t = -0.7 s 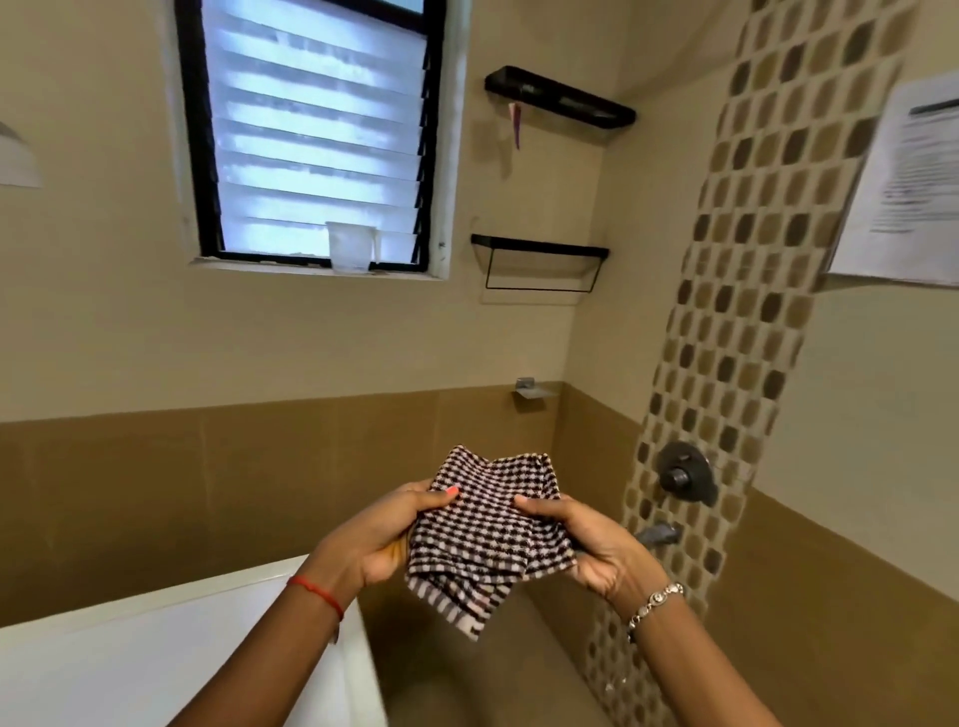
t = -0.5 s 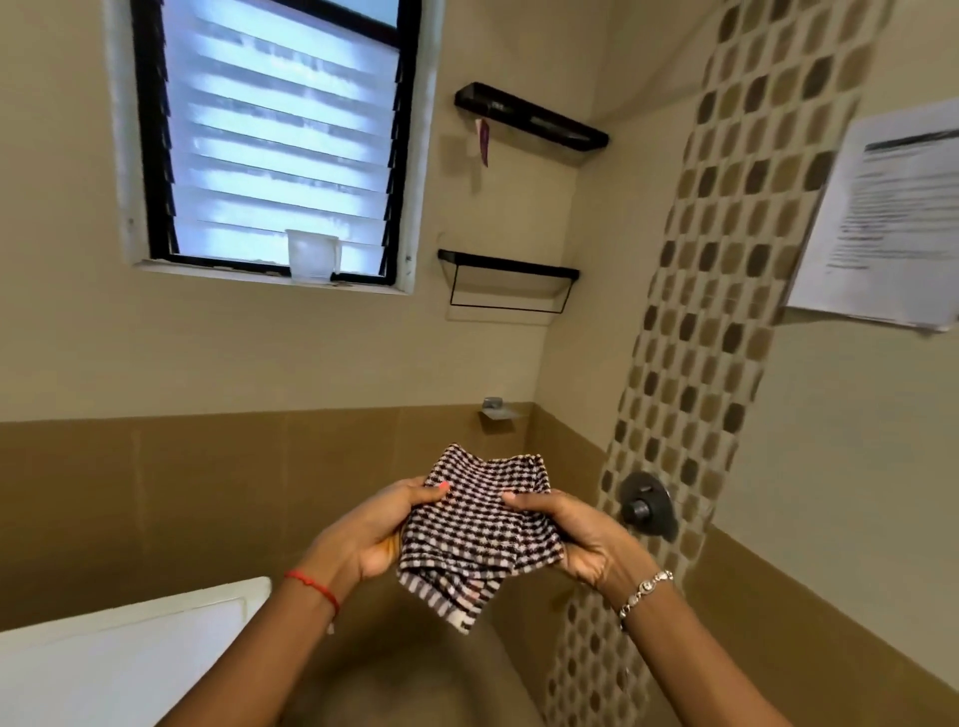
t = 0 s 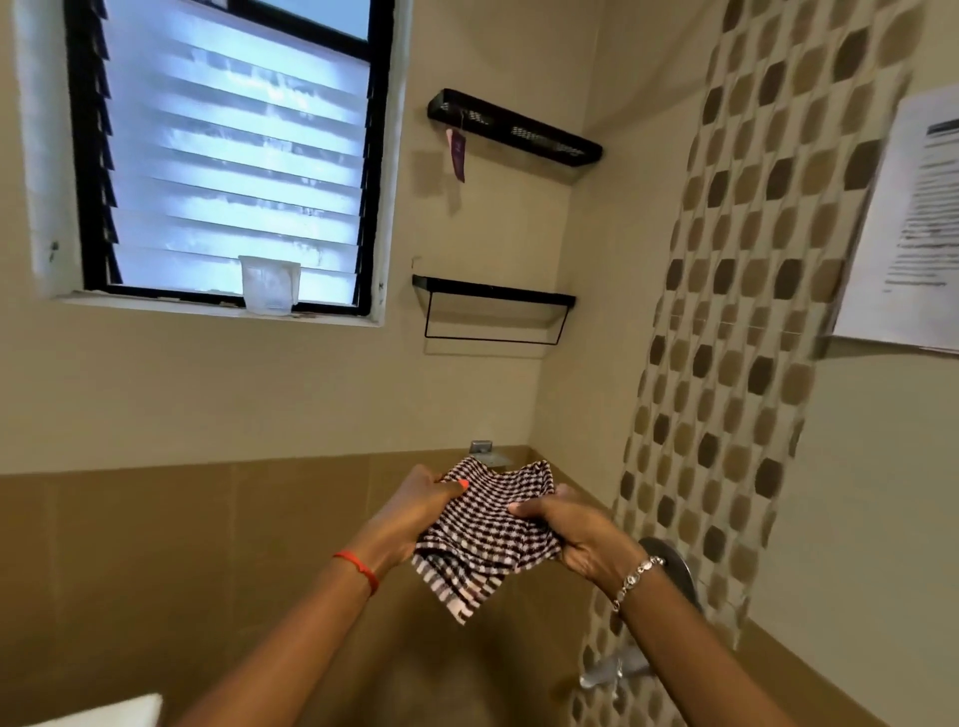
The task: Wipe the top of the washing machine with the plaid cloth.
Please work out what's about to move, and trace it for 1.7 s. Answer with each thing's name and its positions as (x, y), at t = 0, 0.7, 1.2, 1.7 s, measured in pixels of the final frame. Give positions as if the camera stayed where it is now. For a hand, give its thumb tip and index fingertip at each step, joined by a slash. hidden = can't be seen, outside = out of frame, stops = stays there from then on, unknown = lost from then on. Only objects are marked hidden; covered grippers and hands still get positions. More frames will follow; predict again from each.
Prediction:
plaid cloth: (484, 531) (483, 343) (477, 285) (470, 283)
left hand: (467, 486)/(470, 496) (463, 315)/(467, 324) (476, 262)/(470, 257) (467, 275)/(464, 274)
right hand: (502, 514)/(512, 491) (497, 326)/(499, 319) (496, 276)/(497, 276) (480, 274)/(490, 283)

